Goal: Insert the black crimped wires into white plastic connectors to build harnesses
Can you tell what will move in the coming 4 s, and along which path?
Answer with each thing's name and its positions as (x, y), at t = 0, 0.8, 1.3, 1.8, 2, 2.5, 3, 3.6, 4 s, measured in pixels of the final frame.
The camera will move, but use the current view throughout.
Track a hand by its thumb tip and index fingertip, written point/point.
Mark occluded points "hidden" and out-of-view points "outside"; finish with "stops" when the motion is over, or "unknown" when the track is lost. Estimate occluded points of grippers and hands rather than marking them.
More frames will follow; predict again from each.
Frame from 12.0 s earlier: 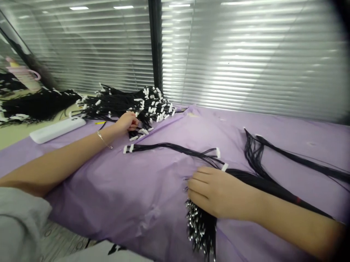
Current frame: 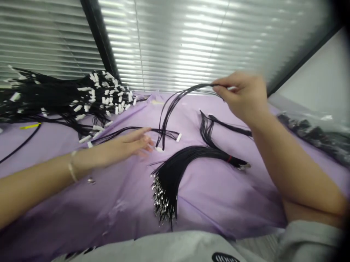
black wire harness with white connectors: (178, 98) (180, 120) (188, 140) (182, 136) (182, 135) (187, 134) stops
single black crimped wire: hidden hidden hidden (161, 159) (161, 159) (165, 149) (164, 149) (164, 149) (161, 151)
left hand: (152, 135)/(157, 135) (137, 128)/(139, 128) (156, 143)/(159, 144) (154, 147)/(156, 147) (155, 150)/(156, 150) (157, 154)/(161, 154) stops
right hand: (215, 85)/(211, 83) (182, 138)/(177, 137) (167, 163)/(167, 166) (165, 158)/(161, 160) (164, 158)/(163, 162) (167, 149)/(169, 154) (166, 150)/(168, 154) (165, 150)/(167, 154) (160, 153)/(161, 157)

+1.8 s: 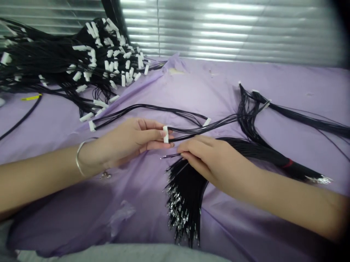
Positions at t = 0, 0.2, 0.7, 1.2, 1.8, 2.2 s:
black wire harness with white connectors: (219, 124) (219, 123) (227, 122) (226, 121) (226, 122) (228, 123)
single black crimped wire: (179, 154) (180, 156) (187, 142) (186, 141) (185, 141) (179, 142)
left hand: (170, 137)/(174, 137) (172, 141)/(175, 142) (174, 146)/(180, 147) stops
right hand: (186, 154)/(179, 155) (185, 156)/(183, 159) (191, 142)/(192, 149) (188, 143)/(191, 150) (188, 143)/(190, 149) (179, 145)/(180, 150)

